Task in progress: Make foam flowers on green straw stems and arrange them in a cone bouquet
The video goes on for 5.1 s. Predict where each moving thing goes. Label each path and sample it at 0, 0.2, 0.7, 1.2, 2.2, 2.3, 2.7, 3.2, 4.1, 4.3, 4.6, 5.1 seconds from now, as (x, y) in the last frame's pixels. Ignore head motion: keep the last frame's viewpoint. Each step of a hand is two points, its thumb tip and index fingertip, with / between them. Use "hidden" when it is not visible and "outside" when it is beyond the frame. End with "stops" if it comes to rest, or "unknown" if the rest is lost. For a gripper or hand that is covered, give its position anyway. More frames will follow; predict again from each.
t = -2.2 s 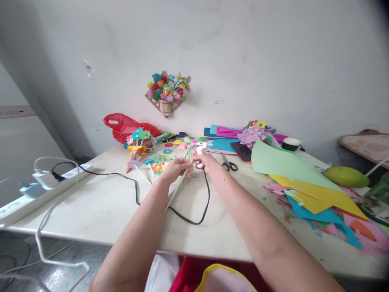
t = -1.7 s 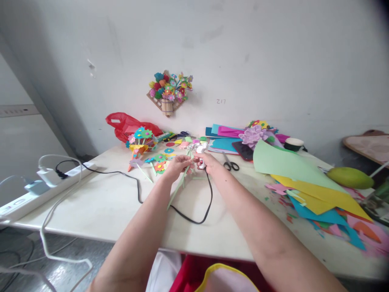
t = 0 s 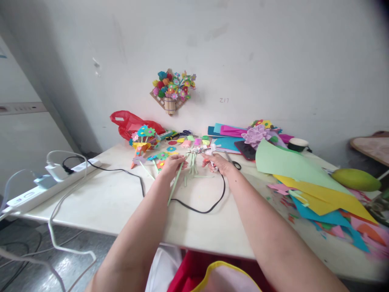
white hot glue gun: (210, 153) (210, 153) (210, 152) (210, 152) (210, 152) (212, 151) (208, 154) (205, 158) (209, 163) (209, 163) (209, 163) hidden
light green straw stem: (175, 183) (175, 183) (175, 182) (175, 182) (176, 182) (175, 178) (168, 170) (168, 171) (161, 169) (162, 170) (162, 171) (174, 180)
pale yellow foam flower: hidden hidden hidden hidden hidden hidden hidden hidden hidden hidden (178, 153) (193, 146)
left hand: (186, 158)/(184, 158) (187, 158)/(184, 158) (188, 158)/(185, 158) (187, 158)/(185, 158) (185, 156)/(184, 156) (183, 154)/(181, 154) (171, 149)/(171, 148) (167, 148)/(167, 147) (160, 145)/(160, 146) (160, 146)/(161, 146) (162, 145)/(162, 146) (185, 155)/(183, 156)
right hand: (202, 154)/(204, 160) (201, 155)/(205, 160) (201, 155)/(206, 161) (200, 155)/(206, 161) (202, 154)/(206, 159) (203, 152)/(206, 158) (208, 159)/(211, 157) (205, 160)/(209, 158) (175, 166)/(174, 166) (174, 164)/(173, 166) (181, 154)/(180, 156) (195, 149)/(194, 150)

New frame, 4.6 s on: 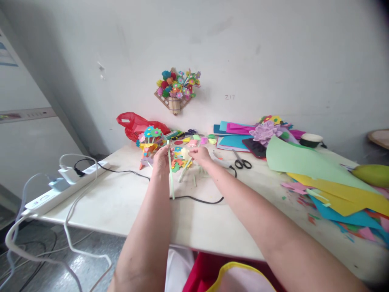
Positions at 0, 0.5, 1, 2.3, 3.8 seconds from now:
light green straw stem: (171, 171) (183, 180) stops
pale yellow foam flower: (185, 152) (201, 145) (199, 147) (197, 153) (194, 150)
left hand: (169, 146)/(170, 146) (194, 154)/(191, 156) (196, 156)/(195, 156) stops
right hand: (189, 154)/(187, 156) (203, 148)/(202, 149) (201, 149)/(199, 149) (198, 153)/(196, 152) (199, 152)/(193, 151)

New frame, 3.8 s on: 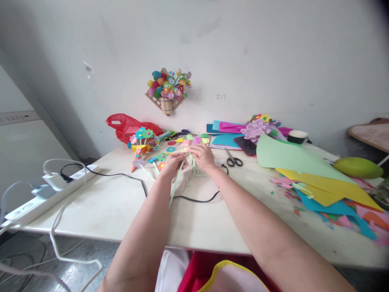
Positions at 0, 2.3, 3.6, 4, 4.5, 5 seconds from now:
light green straw stem: (176, 180) (177, 181) (180, 179) (182, 179) (187, 178) (190, 178)

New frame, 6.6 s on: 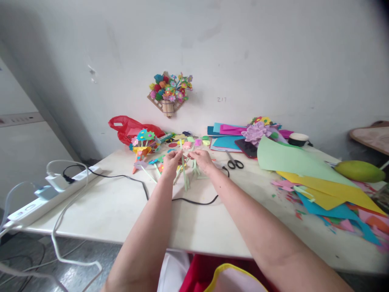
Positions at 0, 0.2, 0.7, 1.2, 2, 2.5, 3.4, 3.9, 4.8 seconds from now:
light green straw stem: (183, 164) (172, 157) (170, 154) (173, 153) (188, 160) (171, 153) (171, 154) (173, 154) (175, 155)
pale yellow foam flower: (181, 169) (165, 136) (160, 133) (161, 138) (167, 144) (155, 144) (151, 146) (153, 146) (156, 149)
black-handled scissors: (233, 162) (233, 162) (233, 162) (233, 162) (232, 158) (210, 152) (200, 166) (198, 167) (197, 167)
left hand: (184, 150)/(182, 155) (172, 147)/(172, 152) (169, 147)/(168, 150) (176, 150)/(173, 153) (185, 154)/(180, 157) (175, 151)/(172, 155) (171, 151)/(169, 154) (173, 152)/(171, 154) (176, 153)/(173, 156)
right hand: (188, 152)/(188, 157) (185, 155)/(187, 161) (175, 174)/(180, 175) (199, 159)/(199, 163) (232, 160)/(233, 158) (205, 156)/(206, 153) (192, 168)/(201, 172) (189, 168)/(196, 173) (188, 169)/(194, 172)

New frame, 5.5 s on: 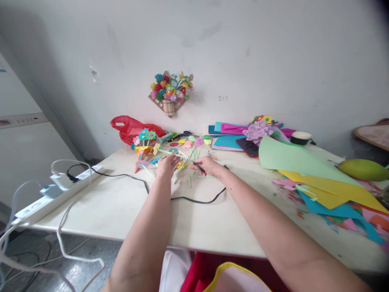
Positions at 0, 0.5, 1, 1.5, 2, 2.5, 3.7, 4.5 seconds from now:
light green straw stem: (174, 154) (161, 155) hidden hidden hidden hidden hidden hidden
black-handled scissors: (197, 165) (215, 149) (231, 156) (230, 157) (231, 160) (232, 163) stops
light green straw stem: hidden (183, 167) (183, 167) (183, 167) (183, 167) (185, 164) (179, 166) (188, 184)
left hand: (176, 153)/(172, 155) (165, 160)/(161, 159) (158, 165)/(151, 162) (162, 158)/(161, 158) (178, 167)/(177, 167) (180, 168)/(179, 167) (174, 150)/(175, 151) (199, 159)/(196, 164)
right hand: (189, 169)/(193, 170) (212, 151)/(216, 151) (232, 160)/(233, 158) (230, 162)/(233, 158) (228, 160)/(231, 157) (208, 158)/(208, 159) (181, 176)/(185, 184) (195, 150)/(199, 155)

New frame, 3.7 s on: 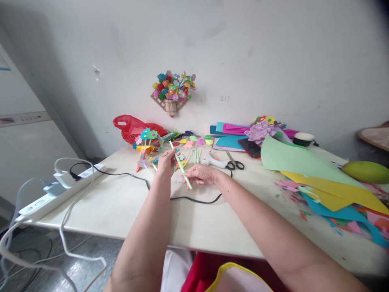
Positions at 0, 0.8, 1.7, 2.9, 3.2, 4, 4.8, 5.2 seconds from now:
light green straw stem: (181, 165) (190, 184) (190, 185) (177, 175) (152, 168) hidden hidden hidden
left hand: (176, 149)/(176, 150) (200, 159)/(197, 163) (206, 160)/(201, 161) (178, 146)/(177, 146) (148, 148)/(147, 149) (178, 174)/(178, 171) (177, 170)/(177, 170) (165, 164)/(164, 163)
right hand: (183, 176)/(186, 183) (197, 150)/(200, 155) (198, 156)/(205, 158) (188, 167)/(190, 170) (197, 150)/(197, 157) (201, 143)/(198, 148) (204, 147)/(201, 150) (217, 144)/(214, 148)

